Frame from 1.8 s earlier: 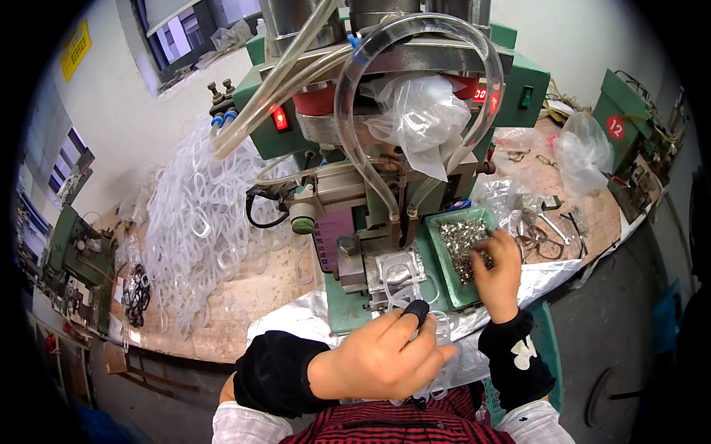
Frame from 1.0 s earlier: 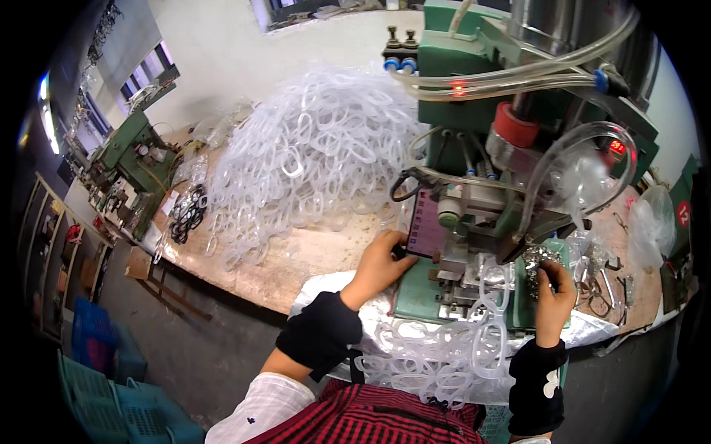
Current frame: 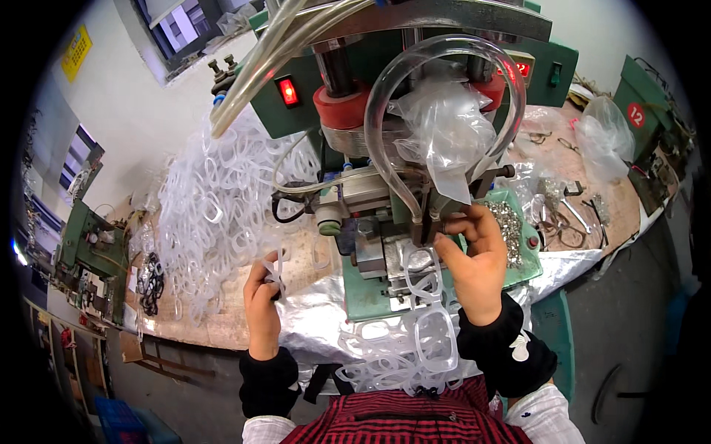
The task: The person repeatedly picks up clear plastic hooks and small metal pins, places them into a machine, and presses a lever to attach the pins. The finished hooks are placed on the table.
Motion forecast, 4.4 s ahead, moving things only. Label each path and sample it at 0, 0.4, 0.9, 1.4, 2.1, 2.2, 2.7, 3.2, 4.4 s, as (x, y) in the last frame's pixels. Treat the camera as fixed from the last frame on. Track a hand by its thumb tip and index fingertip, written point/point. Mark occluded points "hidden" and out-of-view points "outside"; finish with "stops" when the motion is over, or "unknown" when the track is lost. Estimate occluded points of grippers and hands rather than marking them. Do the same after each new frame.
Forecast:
clear plastic eyeglass-shaped frame: (274, 272) (272, 332) (429, 313) (427, 307) (427, 307) (427, 307) (427, 307) hidden hidden
clear plastic eyeglass-shaped frame: hidden hidden hidden hidden hidden hidden (267, 283) (435, 299) (429, 307)
left hand: (272, 282)/(279, 259) (294, 317)/(301, 294) (418, 321)/(442, 306) (349, 262)/(322, 238) (299, 218)/(294, 204) (295, 221)/(294, 206) (259, 281)/(275, 244) (440, 321)/(447, 302) (280, 233)/(274, 231)
right hand: (436, 239)/(453, 204) (432, 265)/(442, 216) (498, 237)/(501, 231) (515, 241)/(517, 235) (507, 272)/(507, 262) (470, 252)/(471, 235) (428, 242)/(451, 197) (490, 241)/(497, 228) (495, 233)/(497, 225)

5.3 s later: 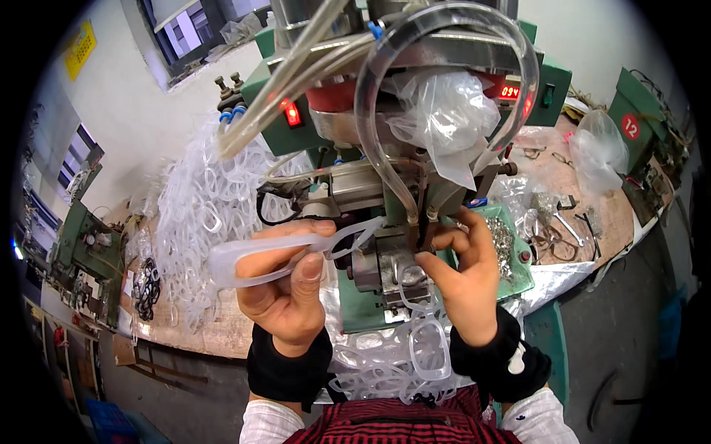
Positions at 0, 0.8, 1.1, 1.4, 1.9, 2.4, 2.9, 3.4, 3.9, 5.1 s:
clear plastic eyeglass-shaped frame: (302, 245) (425, 318) (421, 318) (421, 318) (421, 318) (421, 318) hidden hidden hidden hidden
clear plastic eyeglass-shaped frame: hidden hidden hidden hidden (277, 260) (284, 275) (428, 318) (424, 315) (424, 315) hidden
clear plastic eyeglass-shaped frame: hidden hidden hidden hidden hidden hidden hidden hidden (294, 282) (364, 320)
left hand: (317, 255)/(298, 242) (413, 330)/(432, 318) (272, 294)/(264, 283) (277, 262)/(273, 255) (268, 250)/(278, 259) (277, 274)/(288, 250) (425, 327)/(435, 316) (318, 325)/(326, 316) (291, 295)/(289, 288) (342, 286)/(367, 295)
right hand: (422, 260)/(447, 210) (475, 245)/(475, 236) (494, 244)/(496, 236) (484, 242)/(486, 235) (461, 263)/(470, 246) (423, 256)/(439, 219) (491, 257)/(495, 245) (473, 245)/(476, 240) (495, 251)/(496, 244) (445, 282)/(454, 236)

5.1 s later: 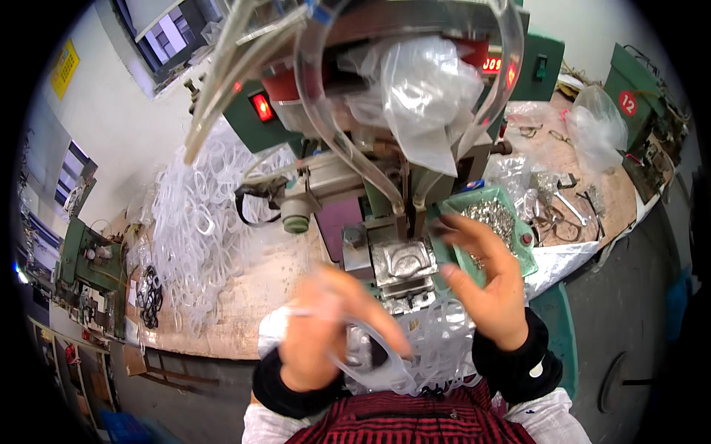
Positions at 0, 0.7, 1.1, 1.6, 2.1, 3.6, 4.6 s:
clear plastic eyeglass-shaped frame: (350, 326) (424, 310) (423, 312) (423, 312) (423, 312) hidden hidden
clear plastic eyeglass-shaped frame: hidden hidden hidden (315, 244) (304, 265) (422, 308) (422, 308)
left hand: (324, 288)/(355, 295) (436, 290)/(447, 314) (345, 264)/(330, 243) (313, 241)/(308, 229) (305, 257)/(300, 254) (291, 294)/(284, 280) (260, 231)/(282, 240)
right hand: (446, 274)/(453, 222) (485, 227)/(485, 218) (491, 221)/(490, 214) (519, 267)/(518, 259) (427, 242)/(446, 204) (510, 236)/(509, 229) (441, 240)/(444, 217)

